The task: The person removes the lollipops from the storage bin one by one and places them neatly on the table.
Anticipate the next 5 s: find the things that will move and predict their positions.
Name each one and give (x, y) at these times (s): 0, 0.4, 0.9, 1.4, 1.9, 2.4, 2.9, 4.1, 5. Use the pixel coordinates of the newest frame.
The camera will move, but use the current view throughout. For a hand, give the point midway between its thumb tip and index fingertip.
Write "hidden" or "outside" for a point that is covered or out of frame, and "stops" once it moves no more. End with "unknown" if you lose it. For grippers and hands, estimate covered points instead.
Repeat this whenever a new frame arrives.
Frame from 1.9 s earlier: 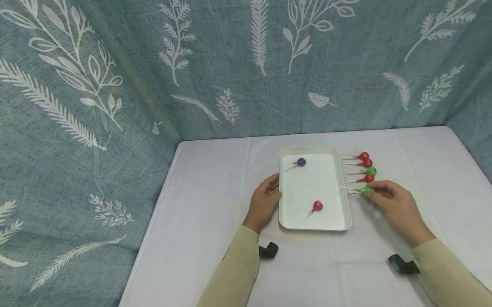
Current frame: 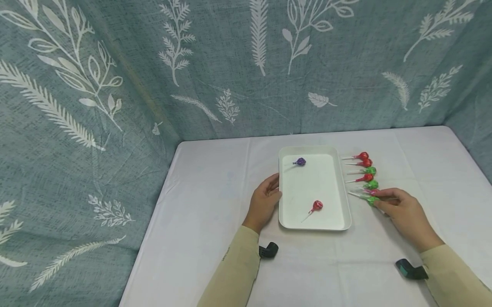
red lollipop: (315, 207) (315, 207) (315, 207) (315, 207) (315, 207) (315, 207) (315, 207) (315, 205) (318, 195)
right hand: (361, 196) (361, 194) (366, 186) (360, 182) (344, 182) (325, 185) (307, 193) (302, 202) (306, 195)

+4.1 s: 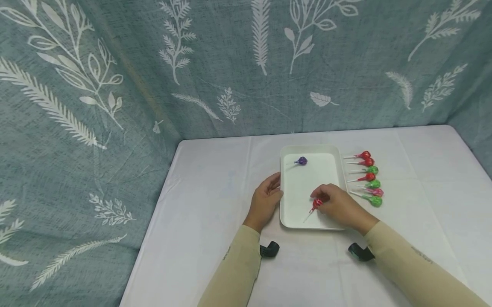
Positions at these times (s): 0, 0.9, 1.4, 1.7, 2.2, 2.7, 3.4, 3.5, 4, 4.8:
red lollipop: (316, 206) (320, 195) (321, 193) (322, 192) (330, 188) (341, 187) (353, 186) (355, 187) (365, 192) (374, 200)
right hand: (303, 202) (307, 195) (307, 192) (308, 191) (316, 188) (325, 186) (338, 186) (340, 186) (349, 188) (358, 197)

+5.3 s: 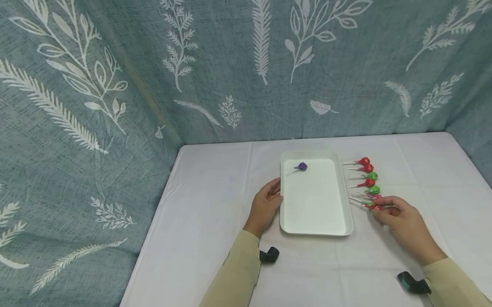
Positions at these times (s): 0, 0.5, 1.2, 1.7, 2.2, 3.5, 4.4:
red lollipop: (374, 208) (376, 211) (373, 217) (372, 217) (370, 217) (370, 217) hidden
right hand: (359, 205) (362, 207) (358, 216) (357, 217) (361, 202) (330, 174) (317, 168)

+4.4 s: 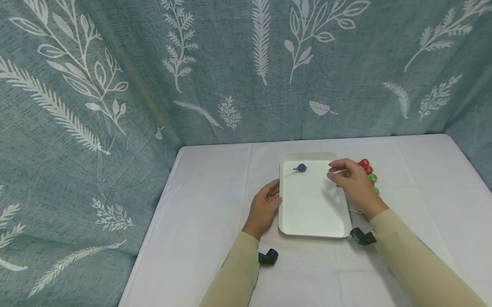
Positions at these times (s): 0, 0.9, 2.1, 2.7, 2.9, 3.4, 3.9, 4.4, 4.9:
purple lollipop: (300, 168) (300, 168) (300, 168) (301, 168) (302, 171) (302, 171) (302, 169) (302, 167) (314, 163)
right hand: (317, 167) (303, 163) (293, 165) (290, 168) (292, 170) (291, 171) (292, 168) (290, 166) (301, 161)

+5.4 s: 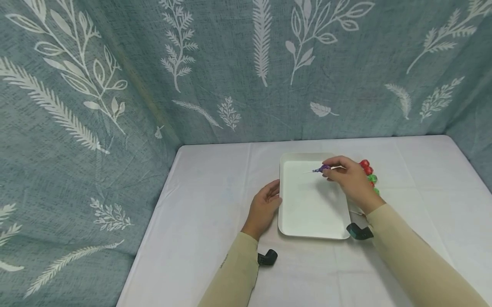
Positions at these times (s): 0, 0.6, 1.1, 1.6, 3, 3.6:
purple lollipop: (323, 169) (337, 178) (352, 192) (366, 206) (370, 229) (370, 227)
right hand: (311, 166) (325, 176) (339, 188) (353, 201) (359, 224) (362, 222)

